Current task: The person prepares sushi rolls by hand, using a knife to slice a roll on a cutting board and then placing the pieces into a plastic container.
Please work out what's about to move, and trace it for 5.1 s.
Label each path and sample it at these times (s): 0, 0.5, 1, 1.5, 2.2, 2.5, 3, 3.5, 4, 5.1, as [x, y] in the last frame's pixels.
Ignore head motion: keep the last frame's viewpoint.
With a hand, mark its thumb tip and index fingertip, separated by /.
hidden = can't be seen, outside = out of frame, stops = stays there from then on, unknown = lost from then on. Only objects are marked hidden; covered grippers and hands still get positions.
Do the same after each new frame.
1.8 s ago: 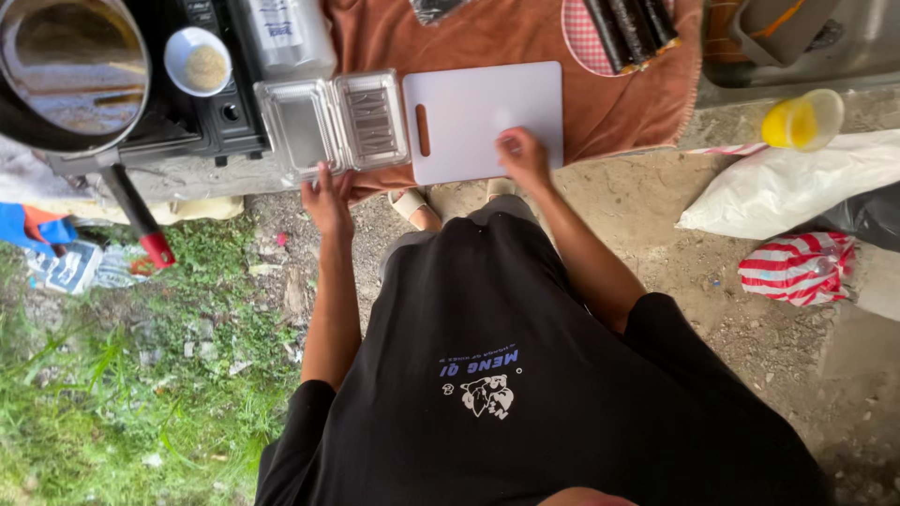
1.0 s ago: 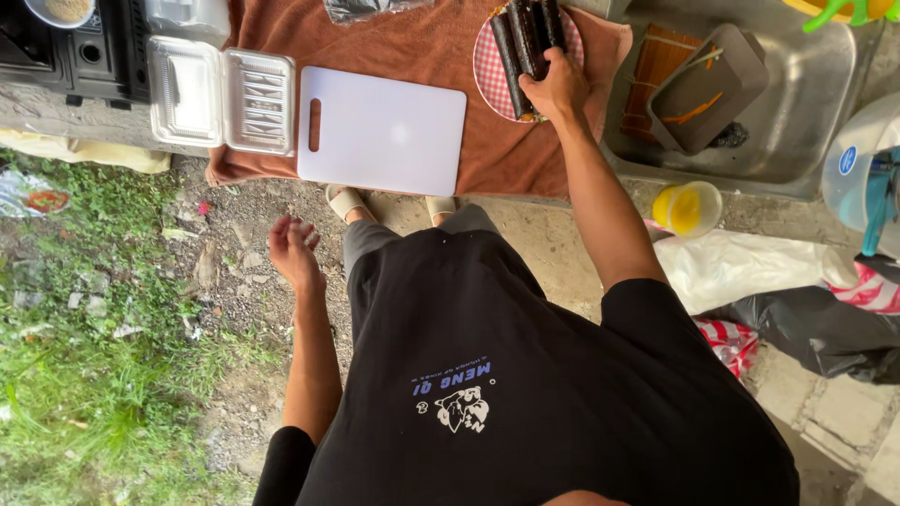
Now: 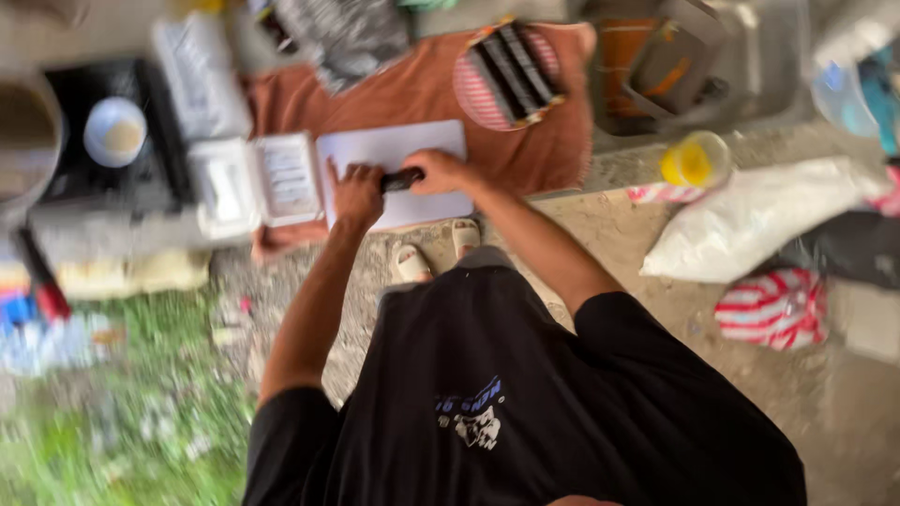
seaweed-wrapped sushi roll: [397, 180] [396, 183] [358, 133] [358, 133] [358, 133] [358, 133] [358, 133] [358, 133] [358, 133] hidden
knife with a blue handle: hidden hidden [835, 103] [831, 99] [760, 267] [667, 421] outside [415, 395] [401, 370] [387, 463]
left hand: [376, 185]/[381, 173] [370, 210]/[370, 176] [443, 139]/[432, 117] [641, 149]/[646, 136] [756, 281]/[767, 267] [749, 477]/[761, 501] outside [411, 394]/[414, 390] [469, 406]/[467, 395] [407, 488]/[391, 456]
right hand: [409, 188]/[401, 176] [529, 172]/[530, 161] [818, 125]/[836, 133] [800, 154]/[815, 147] [731, 297]/[757, 310] [567, 401]/[610, 464] [429, 423]/[435, 499] [394, 368]/[390, 376] [388, 361]/[385, 356] [389, 450]/[384, 445]

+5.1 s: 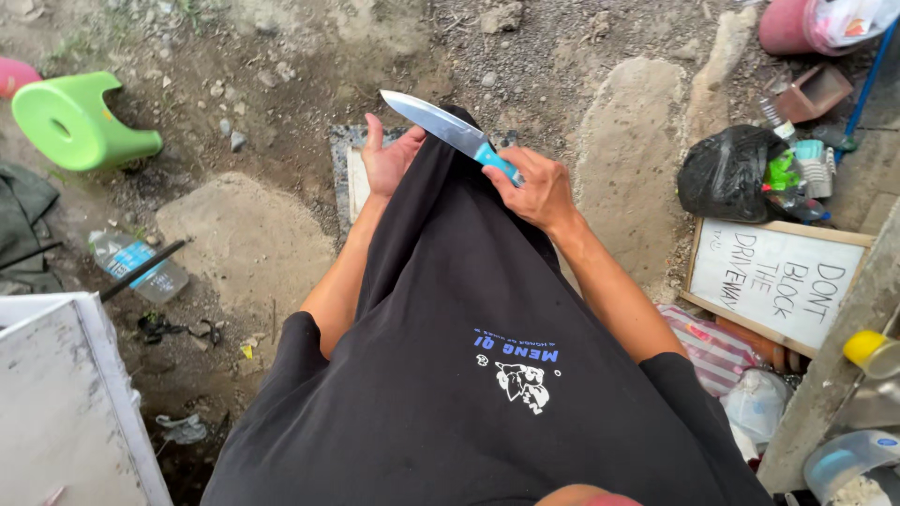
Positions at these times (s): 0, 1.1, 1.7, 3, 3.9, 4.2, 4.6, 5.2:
knife with a blue handle: [457, 138] [592, 154] [778, 210] [726, 286] [743, 289] [738, 285] stops
left hand: [367, 113]/[448, 120] [432, 45]/[499, 93] [770, 156]/[765, 162] [746, 274]/[750, 279] [768, 263]/[765, 273] [754, 260]/[763, 265] stops
right hand: [488, 169]/[499, 159] [599, 187]/[592, 195] [732, 248]/[743, 248] [711, 276]/[712, 287] [723, 278]/[721, 284] [722, 275]/[717, 280] [724, 273]/[720, 280] [724, 268]/[721, 279]

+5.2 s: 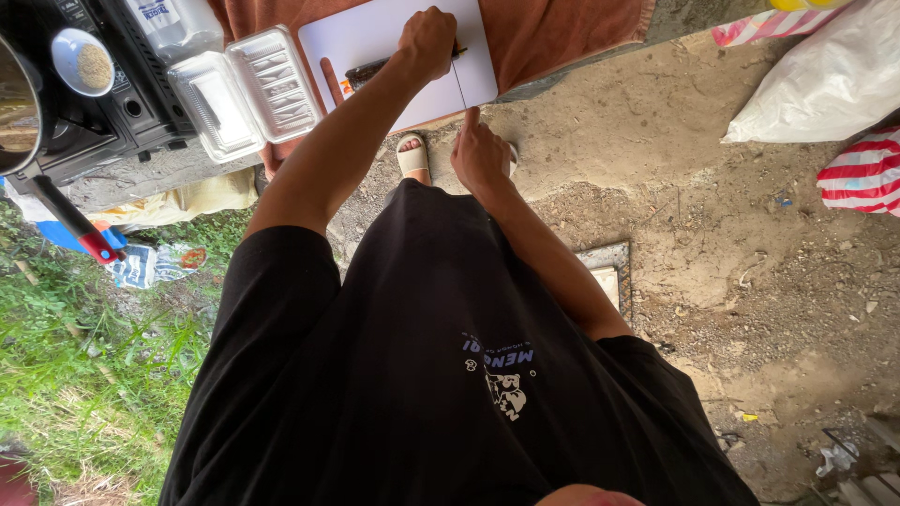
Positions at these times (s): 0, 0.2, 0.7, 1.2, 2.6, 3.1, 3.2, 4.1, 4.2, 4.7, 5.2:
seaweed-wrapped sushi roll: [398, 66] [398, 68] [398, 66] [396, 65] [396, 67] [395, 66] [395, 64] [393, 64] [391, 64] [396, 74] [429, 79]
knife with a blue handle: [461, 90] [461, 92] [461, 92] [460, 93] [459, 92] [456, 83] [459, 90] [454, 85] [457, 92] [469, 148] [404, 128]
left hand: [440, 54]/[437, 43] [441, 52]/[439, 44] [440, 57]/[437, 47] [441, 56]/[438, 45] [433, 58]/[434, 48] [430, 56]/[432, 43] [432, 54]/[433, 41] [432, 55]/[431, 43] [432, 54]/[431, 41] [372, 85]/[388, 34] [385, 116]/[383, 55]
right hand: [460, 135]/[473, 114] [460, 134]/[473, 113] [461, 135]/[474, 109] [461, 137]/[473, 121] [459, 137]/[471, 118] [456, 125]/[467, 109] [460, 135]/[470, 120] [456, 126]/[467, 109] [460, 139]/[469, 121] [473, 193]/[481, 181] [413, 174]/[422, 160]

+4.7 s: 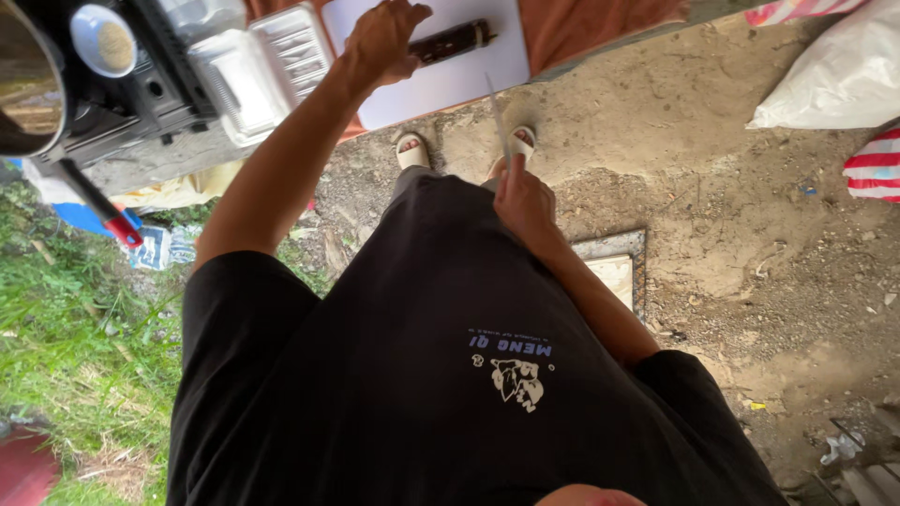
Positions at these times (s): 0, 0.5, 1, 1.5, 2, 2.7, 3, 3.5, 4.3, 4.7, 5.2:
seaweed-wrapped sushi roll: [430, 49] [462, 55] [466, 46] [466, 44] [462, 42] [462, 42] [465, 38] [499, 28] stops
knife with a blue handle: [501, 126] [437, 104] [436, 102] [433, 95] [436, 101] [437, 101] [428, 66] [440, 92] outside outside outside
sushi roll end piece: [482, 31] [482, 31] [482, 31] [482, 31] [482, 31] [482, 31] [482, 31] [482, 31] [482, 31] [482, 31] outside
left hand: [405, 62]/[423, 9] [416, 95]/[417, 31] [417, 71]/[416, 55] [406, 63]/[413, 52] [413, 62]/[413, 50] [410, 63]/[414, 50] [412, 67]/[415, 53] [407, 63]/[418, 17] [453, 64]/[450, 28] [462, 62]/[448, 32] [459, 64]/[442, 37]
right hand: [503, 172]/[511, 161] [443, 152]/[452, 138] [439, 149]/[450, 136] [433, 141]/[445, 123] [438, 151]/[450, 136] [441, 154]/[450, 134] [429, 114]/[440, 94] [440, 147]/[451, 124] outside outside [563, 8]/outside

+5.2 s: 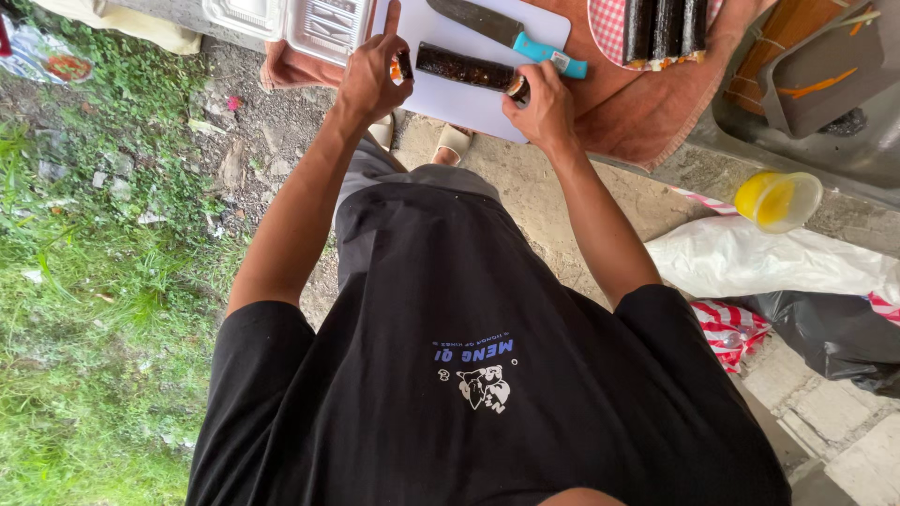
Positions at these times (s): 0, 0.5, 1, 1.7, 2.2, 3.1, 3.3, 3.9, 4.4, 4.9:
seaweed-wrapped sushi roll: [464, 69] [464, 69] [464, 69] [464, 69] [464, 69] [464, 69] [464, 69] [528, 110] [528, 114] [525, 107]
knife with a blue handle: [503, 31] [503, 31] [503, 31] [503, 31] [503, 31] [518, 48] [541, 66] [588, 149] [572, 164] [575, 163]
sushi roll end piece: [519, 89] [507, 98] [446, 44] [381, 16] [381, 9] [413, 2] stops
sushi roll end piece: [401, 65] [350, 60] [352, 7] [360, 10] [366, 12] outside stops
left hand: [403, 78]/[401, 46] [356, 70]/[340, 45] outside [341, 19]/outside [333, 14]/outside [314, 43]/[311, 24] [351, 105]/[351, 89] [537, 125]/[570, 75] [558, 131]/[569, 114] [555, 124]/[565, 112]
right hand: [502, 99]/[518, 71] [493, 106]/[504, 81] [424, 55]/[434, 33] [358, 28]/outside [355, 26]/outside [555, 70]/[558, 39] [573, 99]/[575, 72] [575, 180]/[583, 178] [558, 197]/[573, 188] [558, 196]/[579, 185]

